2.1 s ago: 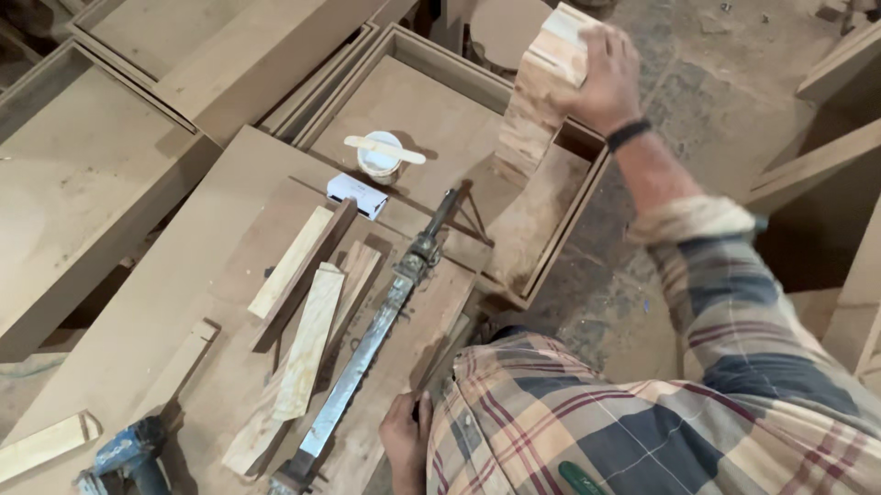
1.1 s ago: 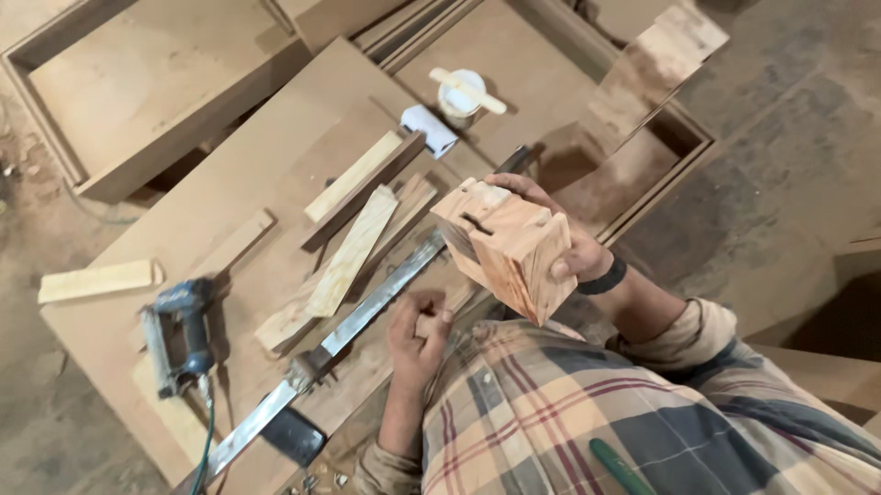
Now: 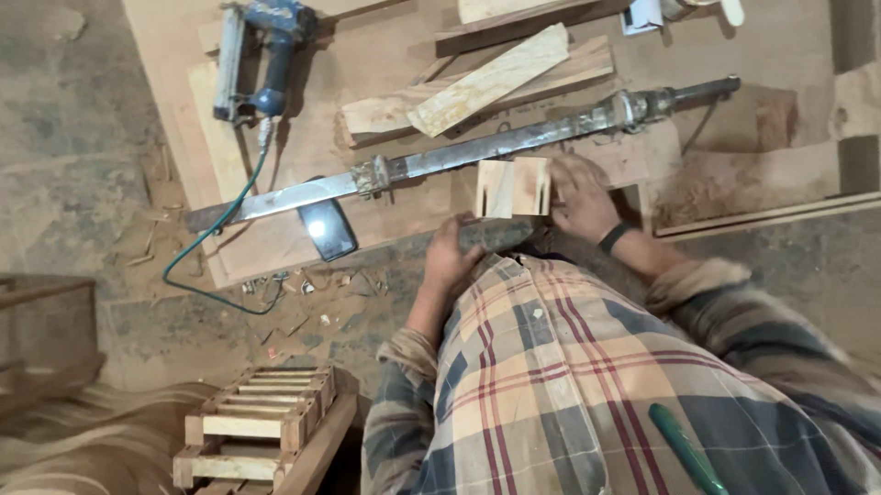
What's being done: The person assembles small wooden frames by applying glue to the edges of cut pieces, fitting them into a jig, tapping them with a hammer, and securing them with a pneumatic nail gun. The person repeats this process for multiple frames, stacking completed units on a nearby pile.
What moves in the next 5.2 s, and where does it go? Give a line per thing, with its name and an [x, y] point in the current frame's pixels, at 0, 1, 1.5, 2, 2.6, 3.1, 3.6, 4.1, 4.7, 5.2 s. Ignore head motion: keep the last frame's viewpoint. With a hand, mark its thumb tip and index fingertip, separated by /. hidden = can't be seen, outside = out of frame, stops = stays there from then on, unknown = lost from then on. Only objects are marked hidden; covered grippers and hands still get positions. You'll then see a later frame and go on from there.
flat wooden glue stick: [731, 10] [731, 10] [731, 10] outside outside [604, 177] [510, 238] [497, 235] stops
left hand: [481, 250]/[465, 217] [507, 219]/[505, 171] [507, 221]/[492, 166] [500, 224]/[490, 162] [509, 215]/[494, 158] [480, 177]/[480, 133] [501, 173]/[492, 134] stops
right hand: [553, 212]/[542, 175] [530, 215]/[538, 176] [693, 35]/[713, 15] [709, 24]/[714, 7] [721, 34]/[713, 21] [608, 205]/[599, 198] [522, 268]/[523, 257] [513, 272]/[513, 257] [508, 260]/[506, 238] [504, 275]/[506, 251]

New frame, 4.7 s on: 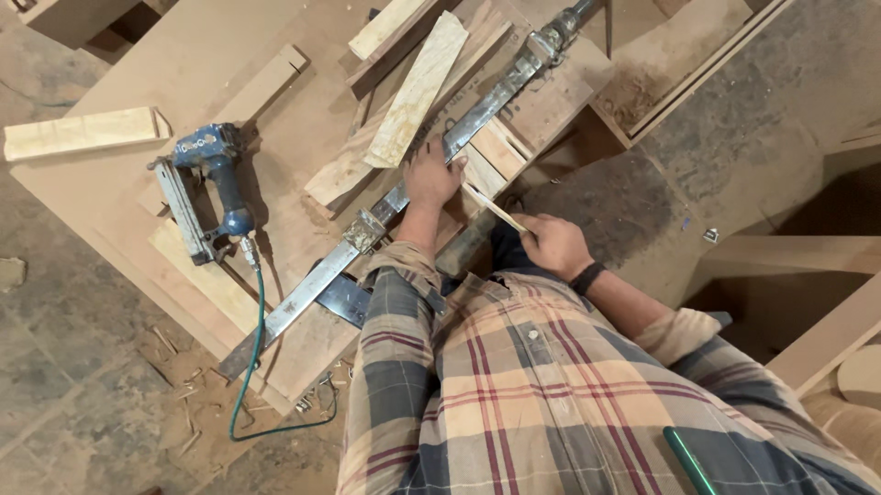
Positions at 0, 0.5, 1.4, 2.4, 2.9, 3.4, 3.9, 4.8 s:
flat wooden glue stick: [496, 209] [498, 211] [549, 172] [532, 165] [533, 168] [586, 153] outside outside
left hand: [464, 159]/[438, 132] [465, 161]/[439, 136] [483, 159]/[442, 130] [484, 158]/[444, 129] [486, 156]/[446, 128] [481, 165]/[442, 136] [476, 172]/[432, 145] [477, 173]/[438, 146]
right hand: [517, 229]/[504, 212] [523, 243]/[512, 222] [554, 204]/[549, 177] [549, 197]/[543, 176] [554, 197]/[544, 185] [597, 184]/[590, 169] outside outside

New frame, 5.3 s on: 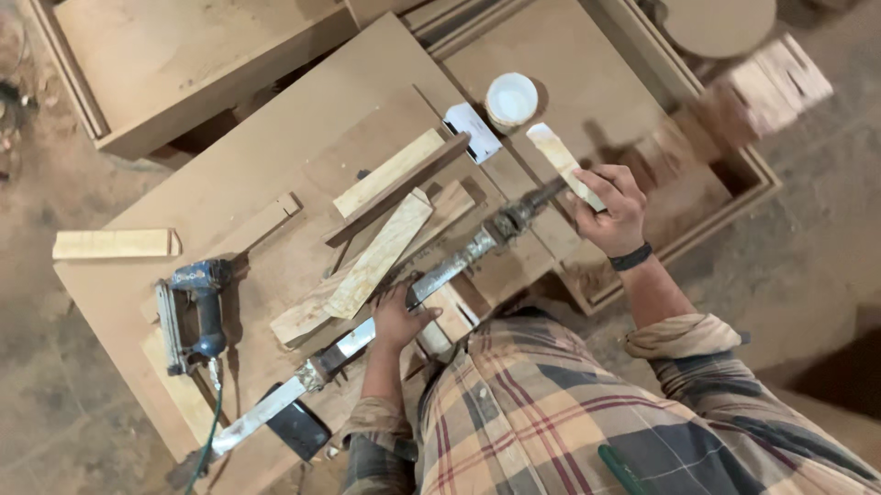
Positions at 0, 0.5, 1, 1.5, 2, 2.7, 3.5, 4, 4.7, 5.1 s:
flat wooden glue stick: [566, 166] [489, 347] [486, 340] [485, 330] [492, 344] [513, 338] [557, 320] [529, 104] [526, 123] [526, 123]
pale wooden slat with angled end: [379, 254] [379, 254] [379, 254] [379, 254] [379, 254] [379, 254] [379, 254] [379, 254] [384, 256] [426, 295]
left hand: [440, 312]/[411, 277] [449, 306]/[417, 273] [453, 302]/[421, 271] [453, 302]/[423, 268] [452, 306]/[422, 271] [452, 303]/[423, 268] [434, 304]/[410, 277] [402, 364]/[387, 357] [385, 296]/[357, 278] [416, 322]/[421, 305]
right hand: [574, 196]/[578, 175] [520, 375]/[515, 355] [512, 359]/[510, 339] [513, 354]/[513, 338] [523, 373]/[520, 357] [536, 350]/[535, 347] [573, 324]/[553, 324] [538, 137]/[540, 117] [531, 236]/[525, 218] [470, 288]/[448, 270]

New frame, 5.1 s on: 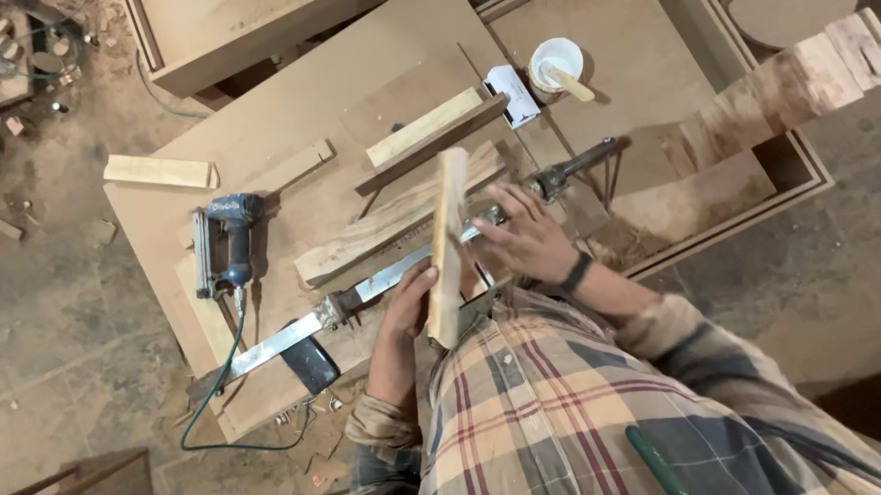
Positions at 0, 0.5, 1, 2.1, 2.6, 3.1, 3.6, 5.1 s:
slotted wooden block, reddish grain: [474, 279] [474, 279] [474, 279] [474, 279] [474, 279] [474, 279] [474, 279] [441, 253]
pale wooden slat with angled end: [447, 247] [524, 268] [501, 267] [450, 310] [473, 321] [485, 329] [474, 318] [474, 297]
left hand: [434, 274]/[441, 260] [449, 324]/[428, 302] [462, 311]/[449, 300] [503, 312]/[463, 270] [511, 330]/[494, 298] [501, 328]/[497, 306] [503, 328]/[477, 286] [451, 315]/[446, 306]
right hand: [492, 241]/[473, 217] [479, 301]/[471, 263] [465, 308]/[452, 275] [415, 353]/[393, 307] [465, 352]/[458, 344] [473, 365]/[465, 352] [455, 324]/[449, 315] [449, 266]/[445, 213]

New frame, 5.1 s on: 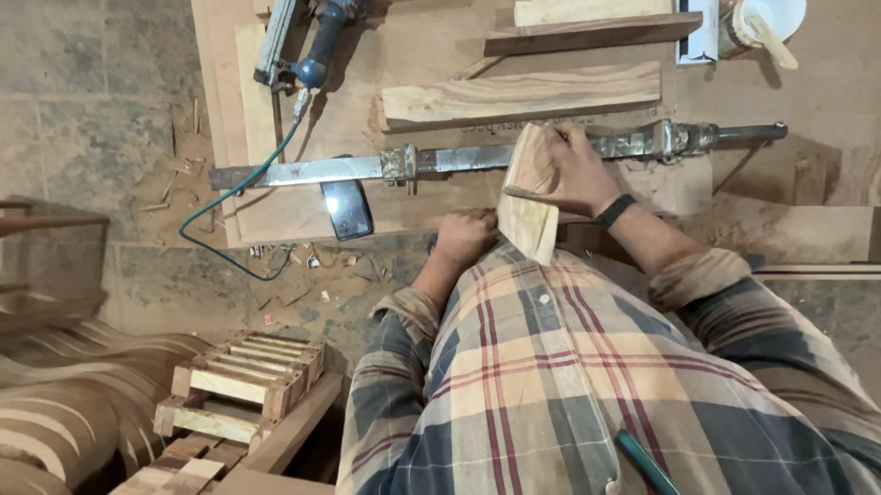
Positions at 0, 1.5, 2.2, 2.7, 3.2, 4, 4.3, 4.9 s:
slotted wooden block, reddish grain: [540, 162] [692, 191] [588, 205] [582, 210] [573, 202] [540, 253] [549, 216] [597, 184]
pale wooden slat with angled end: [527, 224] [532, 214] [541, 204] [545, 209] [545, 200] [553, 215] [552, 220] [543, 210]
left hand: [496, 230]/[494, 220] [549, 243]/[541, 171] [564, 230]/[553, 163] [564, 240]/[553, 166] [566, 238]/[549, 152] [573, 240]/[554, 170] [567, 232]/[556, 180] [556, 235]/[542, 170]
right hand: [531, 180]/[553, 123] [685, 218]/[704, 128] [597, 242]/[580, 111] [582, 248]/[566, 120] [582, 241]/[570, 120] [568, 237]/[539, 73] [517, 267]/[486, 146] [611, 116]/[600, 68]

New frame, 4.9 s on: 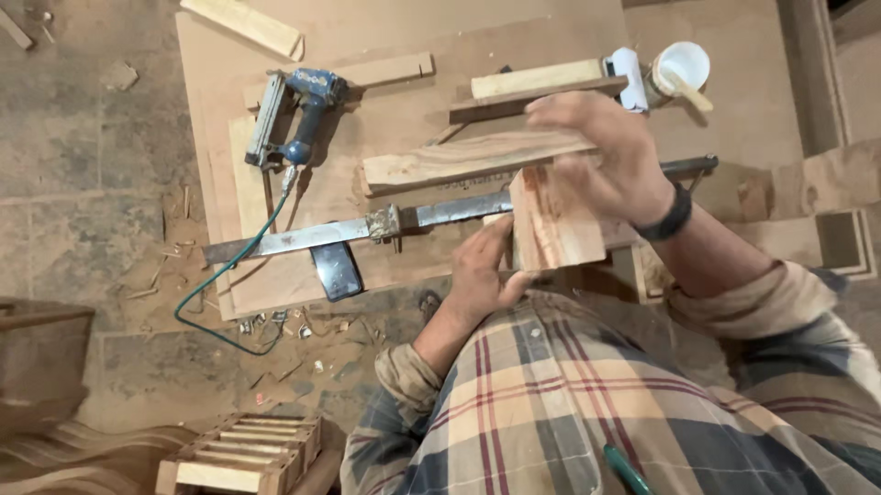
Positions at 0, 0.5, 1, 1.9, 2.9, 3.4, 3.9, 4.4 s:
slotted wooden block, pale: [496, 227] hidden hidden hidden hidden hidden [500, 259] hidden
slotted wooden block, reddish grain: [557, 217] [543, 222] [535, 223] [533, 221] [539, 198] [533, 201] [534, 186] [550, 195]
pale wooden slat with angled end: [518, 247] [505, 246] [495, 238] hidden hidden hidden [489, 234] [500, 237]
wooden-handled hammer: [449, 133] [449, 133] [449, 133] [551, 102] [575, 167] [560, 213] [606, 178] [748, 82]
dark brown wooden board: [537, 100] [529, 100] [517, 28] stops
pale straight wooden slat: [537, 77] [537, 77] [505, 12] stops
left hand: [533, 269]/[511, 213] [539, 267]/[507, 214] [529, 242]/[501, 214] [489, 252]/[502, 202] [553, 232]/[490, 185] [552, 239]/[462, 184] [501, 251]/[483, 183] [509, 246]/[508, 197]
right hand: [558, 159]/[543, 124] [543, 112]/[539, 72] [485, 71]/[483, 54] [559, 133]/[554, 96] [576, 201]/[567, 209] [571, 209]/[568, 227] [617, 181]/[603, 204] [737, 155]/[728, 122]

